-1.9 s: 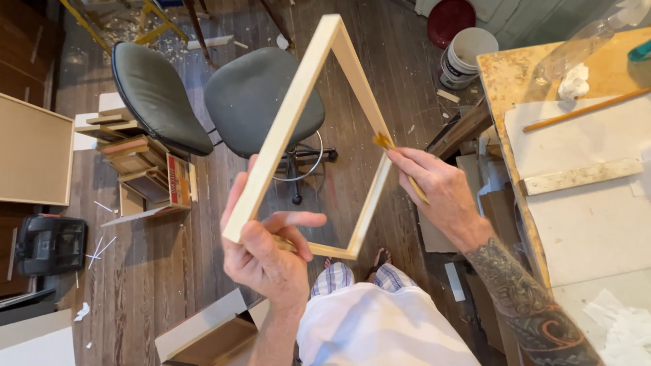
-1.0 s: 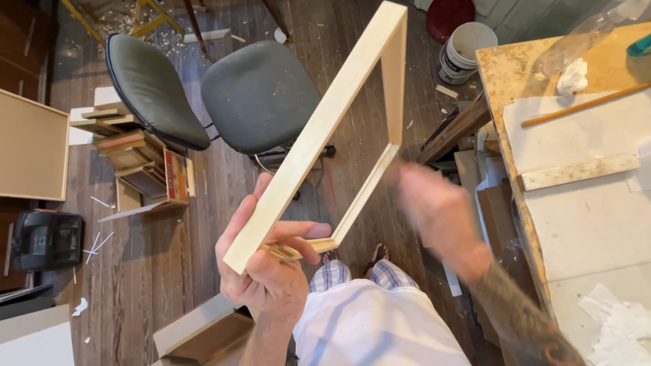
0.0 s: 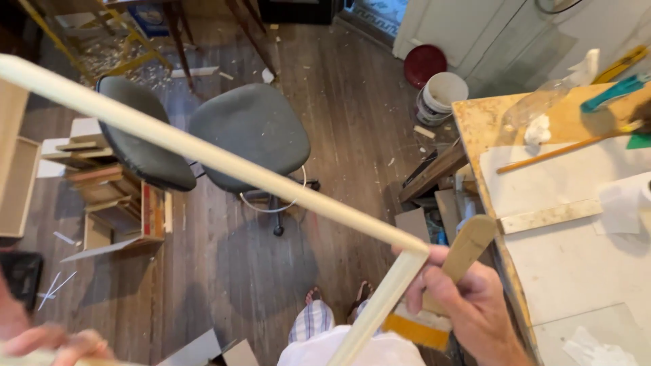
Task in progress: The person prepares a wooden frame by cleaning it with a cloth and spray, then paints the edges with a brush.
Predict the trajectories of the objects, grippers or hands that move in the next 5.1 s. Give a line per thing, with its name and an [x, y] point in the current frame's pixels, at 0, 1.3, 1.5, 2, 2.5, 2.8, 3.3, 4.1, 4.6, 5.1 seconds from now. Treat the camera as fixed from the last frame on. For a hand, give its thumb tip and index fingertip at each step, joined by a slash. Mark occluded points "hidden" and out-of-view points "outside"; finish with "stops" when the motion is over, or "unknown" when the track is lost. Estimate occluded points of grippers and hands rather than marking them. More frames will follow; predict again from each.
light wooden picture frame: [193, 254] [246, 271] [313, 259] [366, 229] [387, 218] [618, 267] [558, 275] [551, 255] stops
flat brush with yellow bristles: [446, 285] [417, 272] [432, 275] [577, 214] [580, 174] stops
crumpled white paper towel: outside outside outside outside outside outside outside outside outside [628, 358]
worn white sanding block: [551, 216] [551, 216] [551, 216] [551, 216] [551, 216] [551, 216] [555, 208] [539, 197] stops
right hand: [430, 273]/[401, 264] [404, 261]/[389, 265] [426, 259]/[410, 257] [596, 198]/[592, 200] [618, 195]/[594, 191] outside [629, 298]/[615, 290] outside outside outside

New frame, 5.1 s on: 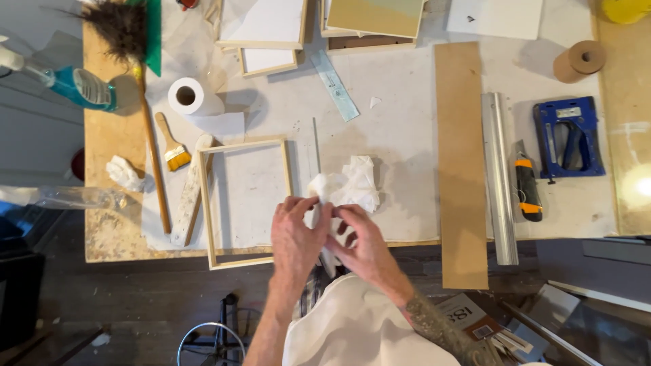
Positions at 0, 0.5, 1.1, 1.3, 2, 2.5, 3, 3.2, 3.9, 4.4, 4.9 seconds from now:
flat brush with yellow bristles: [171, 143] [171, 143] [172, 145] [171, 144] [303, 108] [271, 154] [298, 188] [280, 198] [314, 156] [318, 144] [314, 147]
clear glass pane: [317, 193] [286, 194] [285, 203] [280, 201] [280, 197] [274, 201] stops
crumpled white paper towel: [321, 203] [275, 211] [263, 208] [259, 207] [245, 204] [234, 218] [229, 212] stops
left hand: [330, 209]/[320, 203] [266, 214]/[260, 209] [272, 222]/[258, 216] [263, 232]/[247, 224] [260, 231]/[225, 201] [220, 218]/[226, 213] [198, 190]/[233, 192] [215, 189]/[221, 198] [218, 197]/[218, 198] [225, 194]/[228, 193] [221, 205]/[230, 211]
right hand: [324, 241]/[326, 216] [305, 217]/[298, 208] [170, 157]/[167, 131] [177, 166]/[174, 127] [285, 119]/[290, 106] [273, 155]/[262, 148] [296, 203]/[289, 205] [289, 237]/[282, 237] [309, 178]/[300, 175] [322, 168]/[310, 156] [314, 167]/[304, 159]

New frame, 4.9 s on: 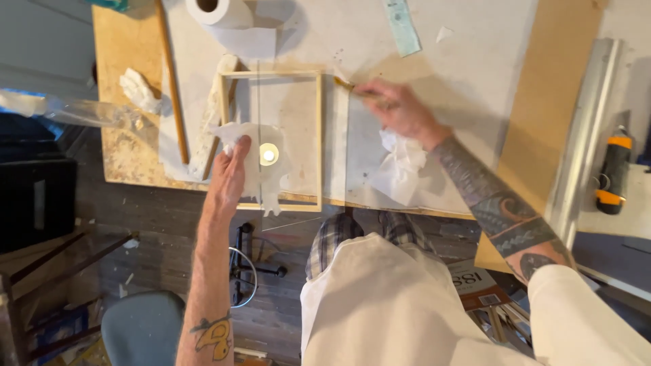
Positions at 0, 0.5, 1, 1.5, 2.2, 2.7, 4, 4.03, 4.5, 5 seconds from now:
flat brush with yellow bristles: [364, 91] [343, 104] [306, 210] [331, 305] [466, 121] [471, 127] [471, 127] [471, 127] [471, 127] [502, 130]
clear glass pane: [302, 145] [299, 143] [300, 148] [305, 149] [310, 151] [318, 151] [398, 155] [401, 159] [427, 165] [435, 162]
crumpled white paper towel: [252, 158] [250, 153] [248, 162] [250, 160] [258, 152] [269, 158] [432, 79] [487, 64] [534, 6] [522, 21]
crumpled white paper towel: [399, 166] [399, 166] [399, 166] [399, 166] [399, 166] [404, 164] [415, 186] [415, 189] [433, 153] [449, 155]
left hand: [244, 149]/[254, 155] [240, 148]/[248, 172] [241, 149]/[255, 173] [247, 149]/[242, 177] [260, 152]/[272, 176] [278, 154]/[286, 176] [451, 106]/[447, 109] [495, 94]/[488, 94] [523, 72]/[528, 70] [510, 97]/[498, 105]
right hand: [359, 117]/[347, 105] [344, 133]/[330, 127] [309, 230]/[298, 232] [329, 292]/[300, 296] [424, 130]/[454, 107] [408, 163]/[412, 139] [417, 147]/[413, 143] [417, 147]/[414, 140] [440, 152]/[425, 152] [456, 146]/[449, 145]

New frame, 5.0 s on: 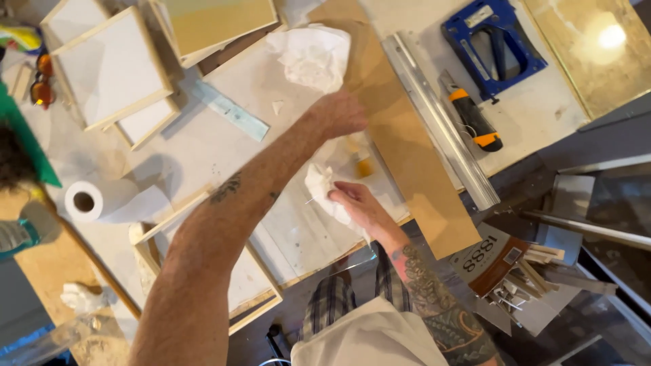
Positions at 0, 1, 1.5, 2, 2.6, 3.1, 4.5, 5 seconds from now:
flat brush with yellow bristles: [356, 147] [283, 349] [292, 283] [283, 234] [314, 330] [187, 248] hidden hidden
clear glass pane: [320, 208] [296, 205] [301, 202] [298, 201] [295, 207] [295, 209] outside outside
crumpled white paper towel: [328, 195] [315, 205] [319, 199] [321, 198] [319, 203] [317, 207] outside outside
left hand: [351, 115]/[347, 127] [280, 346]/[293, 338] [278, 302]/[288, 292] [285, 258]/[288, 241] [311, 324]/[328, 311] [198, 268]/[194, 249] unknown
right hand: [320, 190]/[329, 184] [330, 189]/[331, 186] [335, 186]/[334, 180] [347, 170]/[330, 179] [350, 169]/[327, 182] [338, 187]/[331, 191] outside outside

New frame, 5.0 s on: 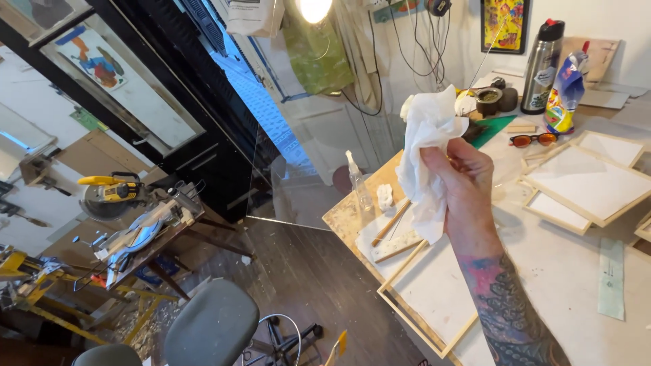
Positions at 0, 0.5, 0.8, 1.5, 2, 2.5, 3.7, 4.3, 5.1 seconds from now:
light wooden picture frame: [442, 290] [442, 290] [442, 290] [442, 290] [442, 290] [442, 290] [442, 290] [430, 271] [453, 268]
flat brush with yellow bristles: hidden [367, 326] [473, 337] [458, 337] [339, 294] [237, 209] [311, 227] [397, 245] [427, 245]
clear glass pane: [356, 127] [398, 152] [494, 254] [538, 244] [443, 142] [432, 140] [488, 244] [510, 332] [509, 308]
crumpled white paper towel: [427, 158] [466, 180] [560, 310] [629, 318] [521, 191] [498, 184] [596, 286] outside [542, 345]
right hand: [421, 148]/[427, 140] [463, 172]/[466, 171] [571, 295]/[586, 297] [631, 305]/[639, 303] [520, 178]/[522, 172] [499, 171]/[503, 172] [598, 274]/[613, 302] [555, 361]/[567, 361] [533, 321]/[554, 330]

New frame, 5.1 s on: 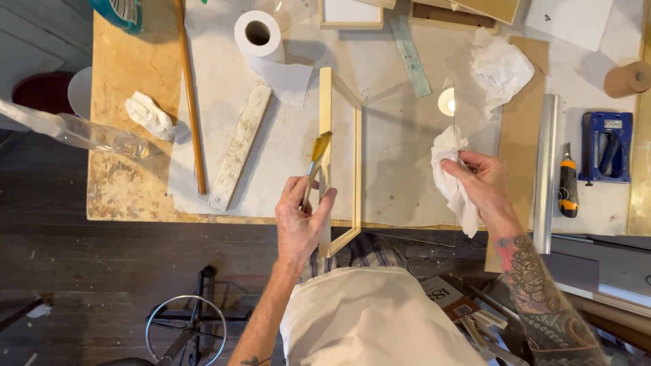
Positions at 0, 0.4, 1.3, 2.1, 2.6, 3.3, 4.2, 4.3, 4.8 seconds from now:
light wooden picture frame: [341, 163] [339, 163] [340, 163] [329, 162] [314, 163] hidden hidden hidden [340, 172]
flat brush with yellow bristles: [314, 170] [317, 168] [325, 168] [289, 170] [257, 166] hidden hidden outside [269, 179]
clear glass pane: [409, 163] [406, 164] [399, 166] [368, 166] [315, 164] outside [153, 150] [237, 134] [331, 175]
crumpled white paper towel: [453, 178] [449, 175] [437, 177] [416, 195] [365, 194] [258, 207] [418, 180] [419, 175] [396, 204]
left hand: [332, 191]/[323, 191] [334, 192]/[325, 184] [337, 191]/[325, 165] [307, 191]/[301, 173] [275, 177]/[268, 174] unknown
right hand: [438, 163]/[450, 157] [434, 160]/[448, 154] [423, 161]/[438, 154] [411, 177]/[414, 186] [356, 169]/[360, 166] [228, 159]/[184, 90] [396, 150]/[354, 70] [397, 149]/[372, 85] [386, 193]/[384, 171]

